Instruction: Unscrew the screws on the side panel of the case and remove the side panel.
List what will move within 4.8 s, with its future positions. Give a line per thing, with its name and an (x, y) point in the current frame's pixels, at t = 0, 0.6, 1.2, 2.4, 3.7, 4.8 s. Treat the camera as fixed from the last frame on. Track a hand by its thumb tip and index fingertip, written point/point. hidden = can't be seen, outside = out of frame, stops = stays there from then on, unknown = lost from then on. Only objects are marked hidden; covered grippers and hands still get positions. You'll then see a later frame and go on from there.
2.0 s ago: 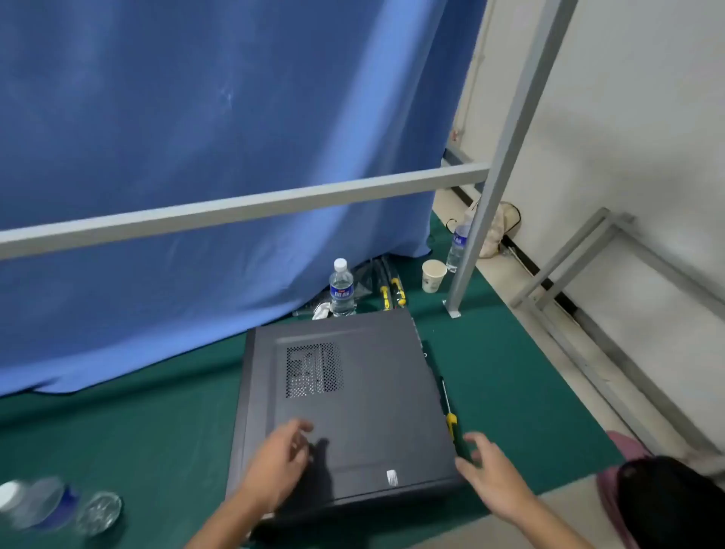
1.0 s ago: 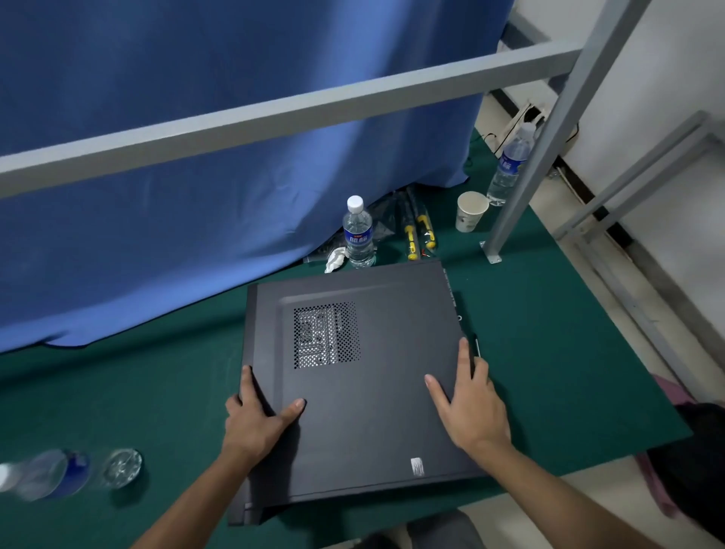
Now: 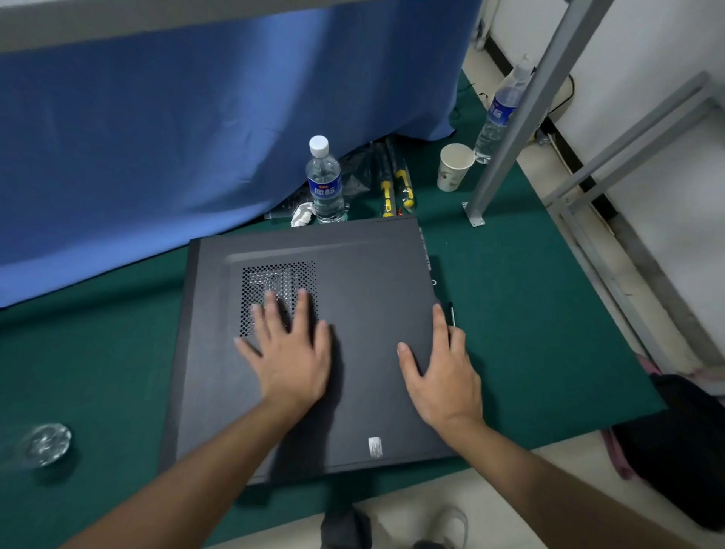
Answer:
yellow and green screwdriver: (453, 317) (453, 317) (453, 317) (453, 317) (526, 361) (536, 369)
left hand: (317, 320)/(294, 288) (377, 302)/(335, 276) (377, 302)/(337, 276) (378, 302)/(336, 276) (395, 318)/(365, 293) (425, 342)/(389, 310)
right hand: (401, 344)/(440, 303) (433, 352)/(437, 339) (451, 381)/(452, 366) (411, 254)/(420, 225) (547, 378)/(541, 372) (567, 361)/(559, 367)

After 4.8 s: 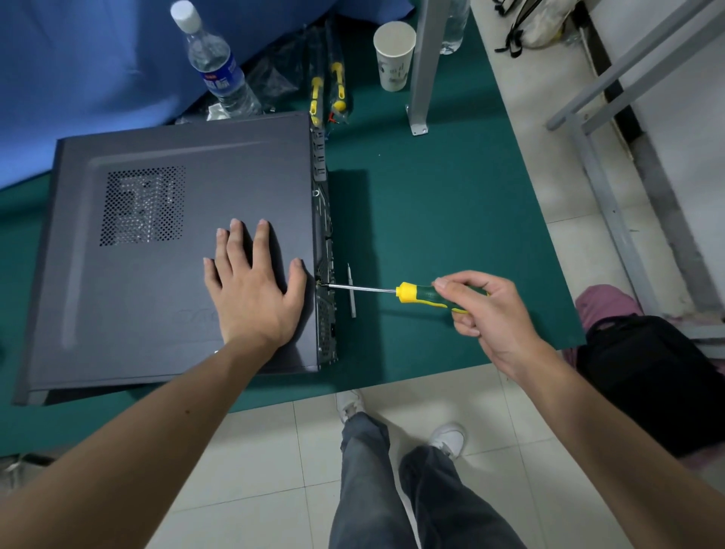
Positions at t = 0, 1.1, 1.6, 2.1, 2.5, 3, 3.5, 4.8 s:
yellow and green screwdriver: (407, 292) (405, 278) (404, 277) (404, 274) (405, 272) (406, 279) (405, 271) (407, 277)
right hand: (439, 284)/(438, 292) (430, 261)/(436, 277) (439, 267)/(437, 258) (441, 266)/(441, 244) (444, 263)/(444, 243) (438, 248)/(439, 267) (439, 251)/(440, 248) (445, 251)/(448, 253)

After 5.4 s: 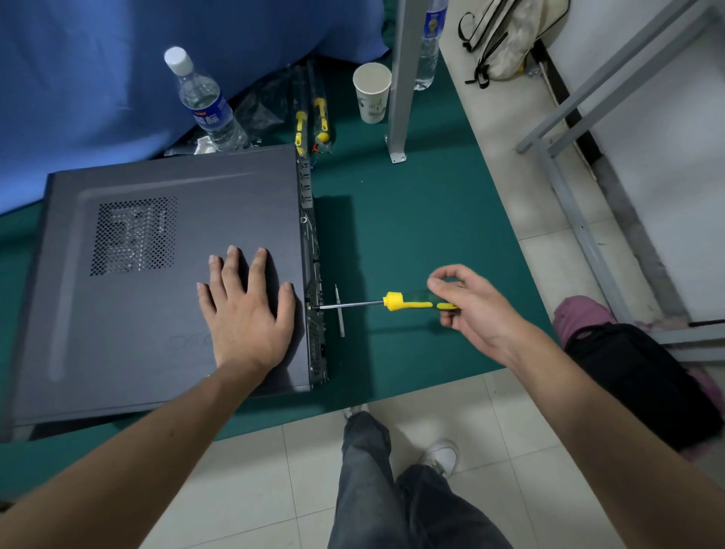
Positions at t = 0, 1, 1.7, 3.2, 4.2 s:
yellow and green screwdriver: (393, 301) (394, 291) (428, 264) (368, 223) (372, 177)
small metal screw: (318, 308) (325, 315) (339, 246) (324, 219) (324, 219)
left hand: (283, 284)/(259, 253) (318, 299)/(309, 301) (333, 240)/(334, 244) (276, 172)/(260, 147) (280, 151)/(261, 160)
right hand: (428, 283)/(429, 284) (429, 277)/(429, 266) (411, 295)/(407, 284) (366, 251)/(364, 243) (396, 166)/(392, 180)

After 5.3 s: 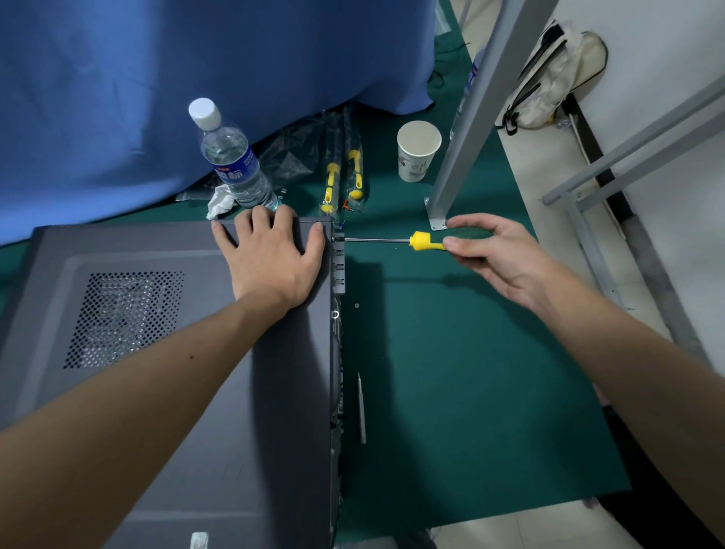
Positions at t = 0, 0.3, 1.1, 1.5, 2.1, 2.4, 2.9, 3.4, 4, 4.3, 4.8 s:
yellow and green screwdriver: (420, 240) (421, 233) (422, 234) (422, 236) (422, 240) (422, 241) (423, 239) (424, 235) (424, 241) (433, 249) (458, 281)
small metal screw: (340, 239) (341, 238) (341, 239) (342, 238) (342, 239) (343, 239) (343, 239) (344, 239) (344, 238) (352, 246) (378, 288)
left hand: (313, 224)/(287, 226) (314, 224)/(289, 225) (314, 225)/(288, 226) (314, 224)/(290, 226) (319, 222)/(289, 225) (316, 223)/(288, 226) (317, 224)/(289, 227) (332, 240)/(326, 214) (337, 239)/(338, 234) (347, 246)/(341, 246) (372, 299)/(377, 295)
right hand: (447, 233)/(448, 228) (457, 217)/(459, 218) (462, 229)/(466, 213) (463, 231)/(470, 212) (458, 215)/(456, 235) (457, 217)/(454, 234) (461, 225)/(463, 224) (464, 225)/(468, 211) (459, 241)/(472, 226) (471, 246)/(483, 234) (421, 326)/(421, 308)

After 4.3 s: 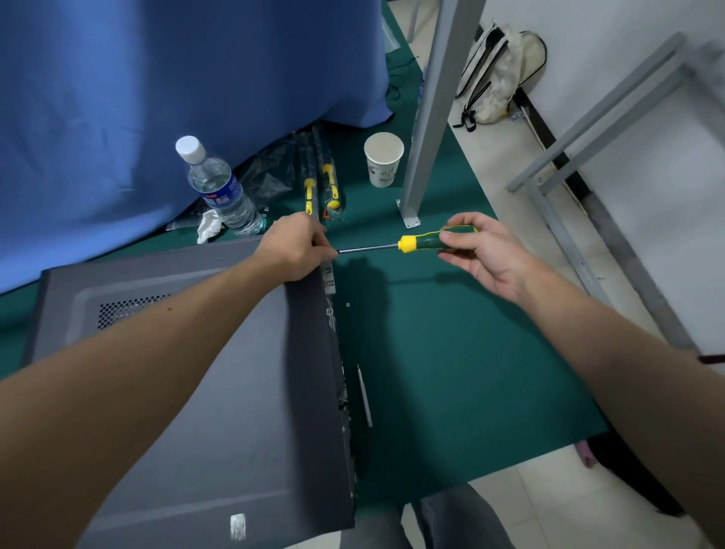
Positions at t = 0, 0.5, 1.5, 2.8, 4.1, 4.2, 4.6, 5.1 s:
dark gray case side panel: (198, 379) (198, 379) (198, 379) (198, 379) (214, 386) (215, 385) (218, 386) (221, 389)
yellow and green screwdriver: (408, 243) (430, 267) (392, 286) (377, 393) (377, 393) (377, 393) hidden hidden
small metal screw: (336, 251) (365, 284) hidden (339, 309) hidden hidden hidden hidden
left hand: (333, 250)/(327, 251) (360, 293)/(364, 288) (271, 299)/(259, 267) (273, 305)/(258, 270) (73, 389)/(18, 383) (72, 385)/(22, 381) (81, 361)/(36, 367) (86, 367)/(35, 368)
right hand: (440, 237)/(449, 225) (404, 309)/(402, 294) (372, 304)/(373, 311) (374, 391)/(388, 382) (316, 324)/(330, 338) (313, 324)/(327, 340) (291, 323)/(344, 325) (297, 326)/(322, 335)

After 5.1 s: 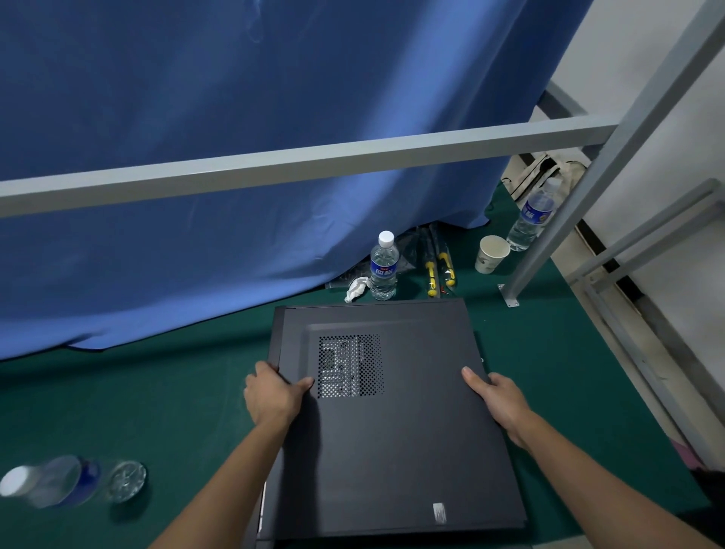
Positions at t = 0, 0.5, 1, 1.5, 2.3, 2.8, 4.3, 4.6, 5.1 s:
dark gray case side panel: (387, 412) (397, 414) (398, 413) (427, 413) (446, 398) (478, 364) outside outside (690, 446)
left hand: (310, 377)/(272, 373) (309, 372)/(282, 367) (322, 372)/(283, 364) (344, 381)/(318, 363) (356, 342)/(359, 349) (380, 279)/(395, 294) outside (712, 342)/outside (647, 334)/(647, 344)
right hand: (463, 366)/(468, 379) (476, 364)/(486, 371) (475, 364)/(483, 367) (506, 368)/(512, 380) (532, 357)/(541, 354) (599, 334)/(626, 314) outside outside (672, 379)/(681, 405)

